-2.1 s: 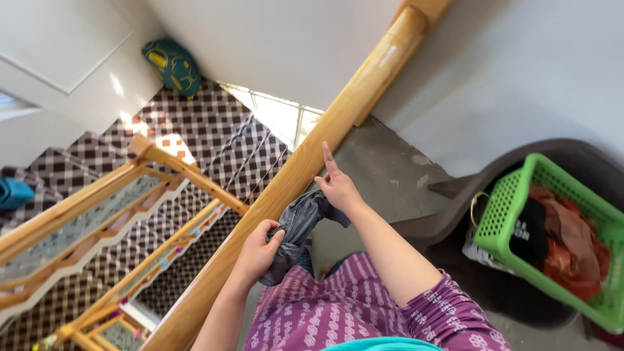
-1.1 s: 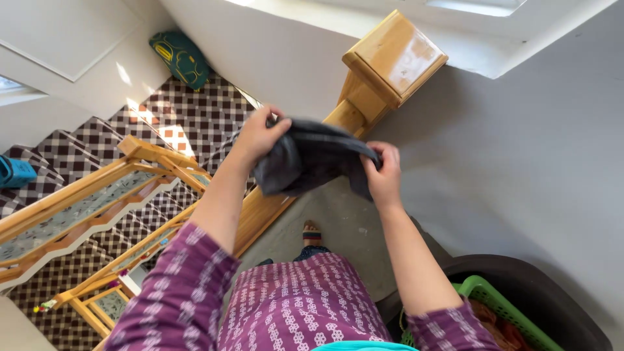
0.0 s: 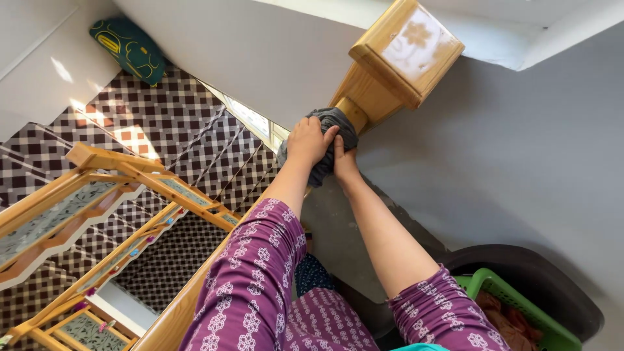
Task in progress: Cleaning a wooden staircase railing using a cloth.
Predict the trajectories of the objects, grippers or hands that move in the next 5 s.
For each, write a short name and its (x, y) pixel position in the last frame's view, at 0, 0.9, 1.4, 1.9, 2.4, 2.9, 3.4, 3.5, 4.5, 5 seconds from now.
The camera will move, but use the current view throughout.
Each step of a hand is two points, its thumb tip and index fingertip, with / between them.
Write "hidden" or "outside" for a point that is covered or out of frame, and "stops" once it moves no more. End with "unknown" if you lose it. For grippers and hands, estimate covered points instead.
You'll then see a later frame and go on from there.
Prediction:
dark grey cloth: (322, 144) (218, 270) (205, 280) (293, 175) (343, 119) (332, 134) (314, 146) (308, 148) (161, 318) (158, 324)
left hand: (337, 128)/(315, 125) (227, 268)/(208, 260) (235, 304)/(194, 267) (317, 193)/(292, 147) (353, 143)/(325, 92) (323, 117)/(325, 124) (289, 150)/(290, 154) (287, 154)/(288, 158) outside unknown
right hand: (338, 135)/(342, 136) (241, 264)/(252, 246) (282, 281)/(284, 280) (345, 219)/(341, 216) (365, 163)/(365, 131) (342, 132)/(325, 113) (320, 164)/(293, 148) (317, 168)/(290, 152) (186, 335)/(131, 332) (177, 339)/(126, 326)

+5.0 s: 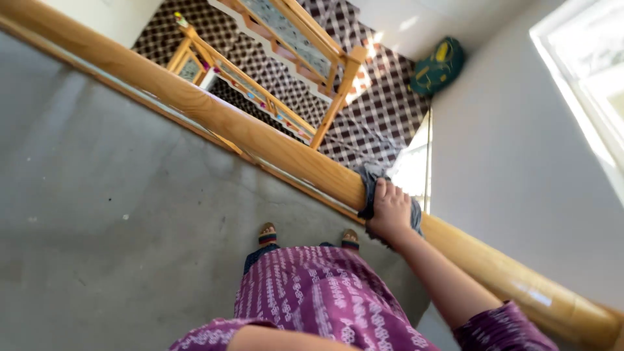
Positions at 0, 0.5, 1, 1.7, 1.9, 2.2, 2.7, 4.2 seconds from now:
dark grey cloth: (384, 202) (385, 217) (379, 221) (338, 190) (306, 175) (230, 131) (163, 99) outside
right hand: (367, 216)/(382, 179) (358, 229)/(378, 180) (376, 240)/(374, 191) (327, 196)/(333, 161) (288, 175)/(296, 138) (210, 124)/(216, 94) (137, 89)/(141, 54) outside

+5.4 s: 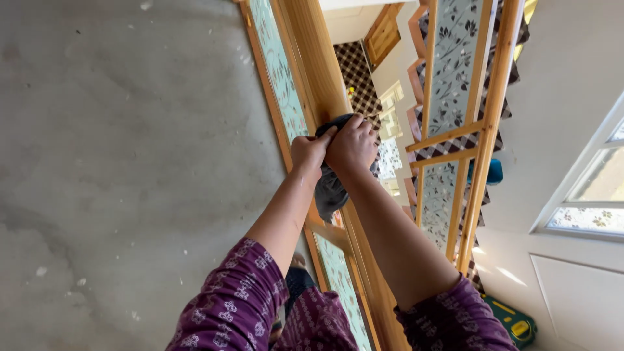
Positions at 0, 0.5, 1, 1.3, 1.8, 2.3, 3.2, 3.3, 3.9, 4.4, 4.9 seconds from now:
dark grey cloth: (336, 166) (298, 32) outside outside outside outside outside outside outside outside outside
left hand: (335, 131)/(325, 151) outside/(284, 18) outside outside outside outside outside outside outside outside outside
right hand: (325, 137)/(360, 121) (285, 1)/outside outside outside outside outside outside outside outside outside outside

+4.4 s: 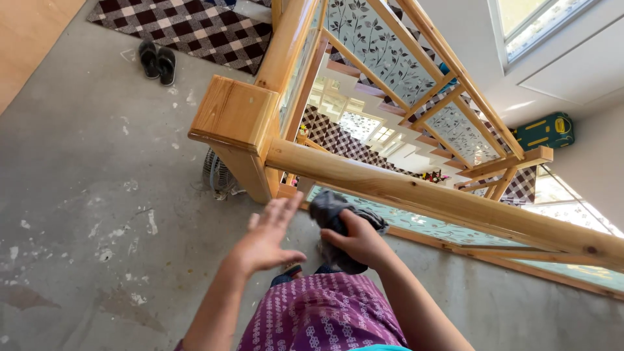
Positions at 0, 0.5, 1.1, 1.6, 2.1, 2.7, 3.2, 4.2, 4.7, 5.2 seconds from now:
dark grey cloth: (343, 226) (314, 224) (290, 150) (291, 146) (360, 168) (390, 173) (501, 203) (589, 245) (622, 254) outside
left hand: (302, 250)/(290, 187) (313, 233)/(306, 210) (283, 184)/(266, 170) (283, 190)/(271, 175) (304, 196)/(301, 191) (375, 196)/(374, 188) (480, 237)/(495, 194) (601, 266)/outside outside outside
right hand: (324, 234)/(335, 225) (330, 194)/(319, 185) (272, 173)/(280, 122) (279, 170)/(283, 128) (353, 188)/(356, 153) (378, 191)/(389, 161) (487, 220)/(502, 197) (590, 275)/(575, 262) outside/(611, 272) outside

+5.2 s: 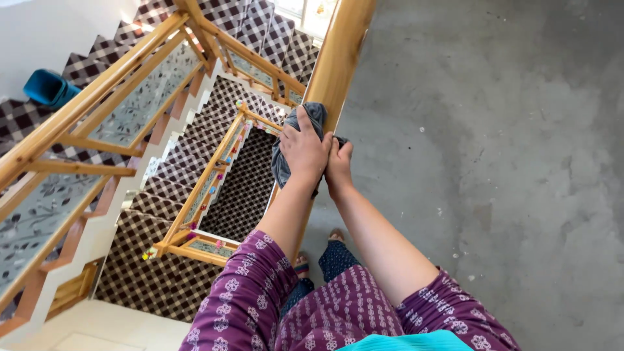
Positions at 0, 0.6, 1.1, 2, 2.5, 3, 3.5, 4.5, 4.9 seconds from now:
dark grey cloth: (302, 144) (342, 5) outside outside outside outside outside outside outside
left hand: (331, 135)/(297, 106) outside outside outside outside outside outside outside outside
right hand: (335, 137)/(336, 143) (365, 1)/(371, 14) outside outside outside outside outside outside outside

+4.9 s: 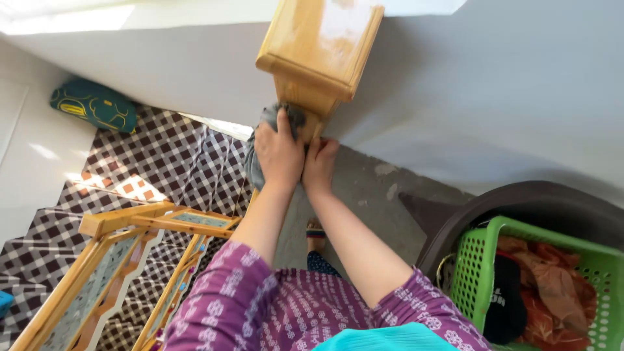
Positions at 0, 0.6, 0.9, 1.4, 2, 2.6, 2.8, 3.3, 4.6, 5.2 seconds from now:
dark grey cloth: (275, 138) (349, 132) (310, 27) (319, 88) outside (326, 254) (298, 219) (287, 214) outside outside
left hand: (298, 126)/(278, 105) (332, 147)/(330, 108) (268, 178)/(275, 166) (278, 221)/(277, 209) outside/(330, 330) (251, 345)/(211, 328) (248, 348)/(211, 329) (249, 349)/(213, 331) outside outside
right hand: (317, 134)/(323, 137) (359, 171)/(379, 128) (312, 63)/outside (326, 121)/(329, 89) outside/(344, 344) (327, 257)/(333, 235) (296, 219)/(299, 198) (284, 201)/(276, 186) outside outside

